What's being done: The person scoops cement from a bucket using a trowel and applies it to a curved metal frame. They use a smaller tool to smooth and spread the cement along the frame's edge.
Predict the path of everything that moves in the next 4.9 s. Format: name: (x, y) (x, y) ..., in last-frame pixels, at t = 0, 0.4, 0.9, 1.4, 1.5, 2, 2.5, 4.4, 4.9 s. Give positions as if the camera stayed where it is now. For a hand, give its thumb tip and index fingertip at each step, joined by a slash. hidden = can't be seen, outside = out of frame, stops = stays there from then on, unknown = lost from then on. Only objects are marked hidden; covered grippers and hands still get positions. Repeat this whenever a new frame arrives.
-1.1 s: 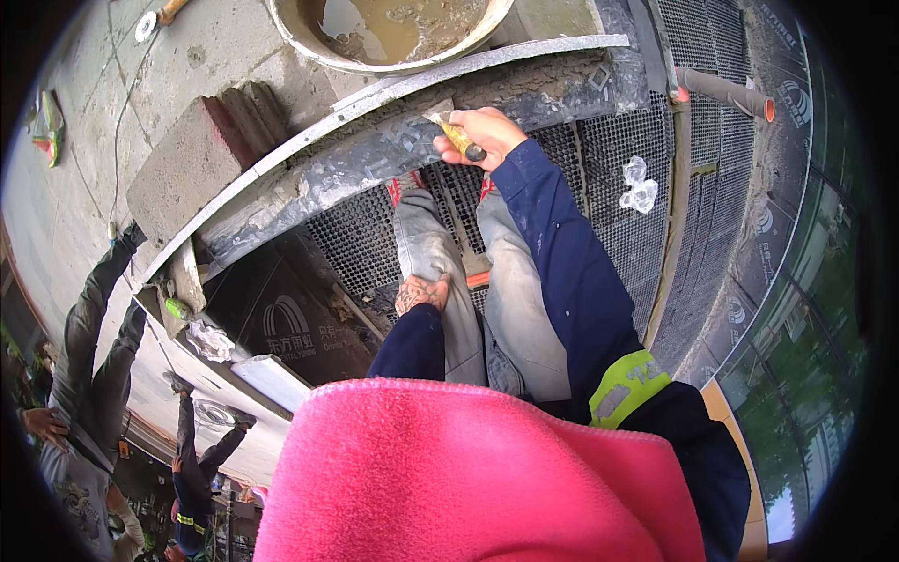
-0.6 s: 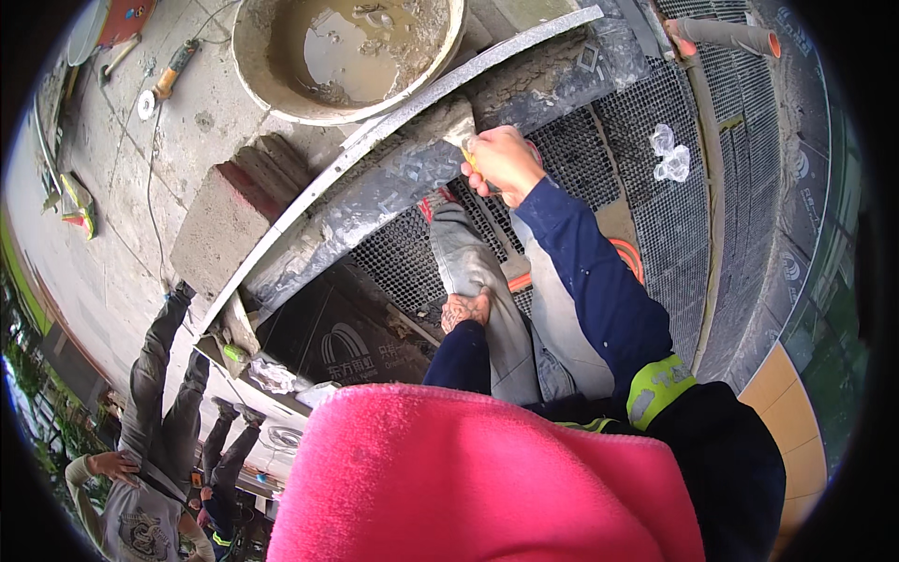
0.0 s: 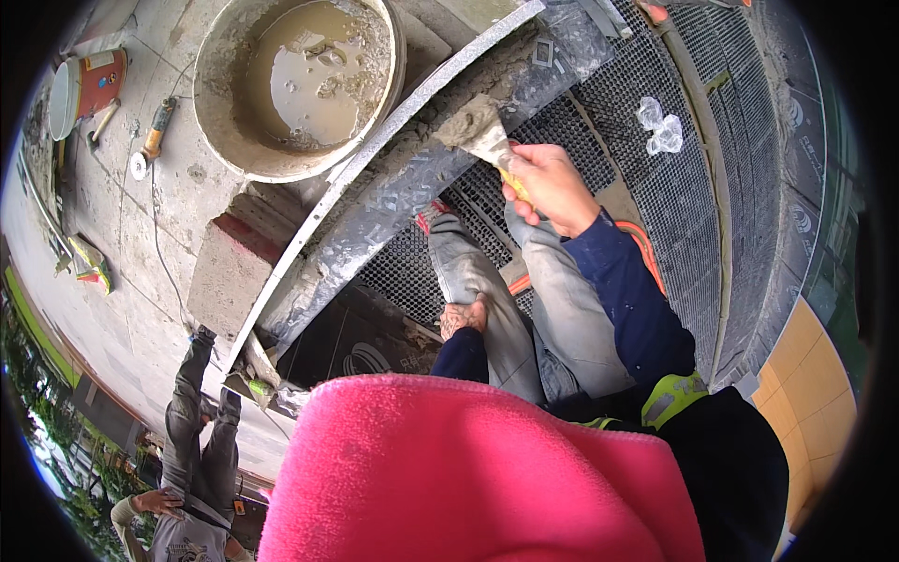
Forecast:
yellow-handled putty trowel: (497, 153) (482, 118) (468, 148) (464, 117) (452, 120) (509, 106) (529, 70) (423, 159) (353, 240)
right hand: (502, 156)/(497, 171) (485, 126)/(487, 144) (479, 152)/(476, 173) (463, 121)/(463, 140) (456, 131)/(457, 149) (509, 118)/(505, 134) (538, 80)/(535, 93) (416, 169)/(408, 169) (350, 250)/(345, 254)

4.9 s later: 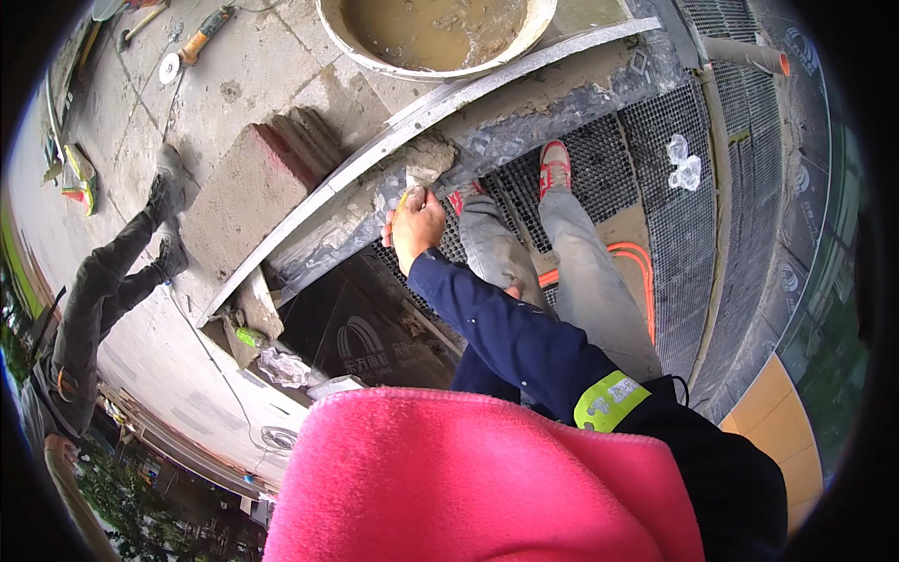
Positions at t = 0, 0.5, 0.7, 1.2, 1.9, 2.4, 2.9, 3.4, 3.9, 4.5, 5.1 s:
yellow-handled putty trowel: (419, 178) (413, 194) (423, 181) (421, 155) (423, 118) (436, 102) (548, 76) (458, 128) (437, 166) (533, 112) (388, 175)
right hand: (413, 189)/(404, 193) (453, 213)/(424, 189) (461, 188)/(425, 175) (437, 143)/(423, 130) (446, 75)/(407, 75) (442, 67)/(429, 73) (596, 71)/(577, 58) (482, 132)/(475, 121) (471, 175)/(445, 144) (559, 130)/(554, 112) (413, 178)/(415, 158)

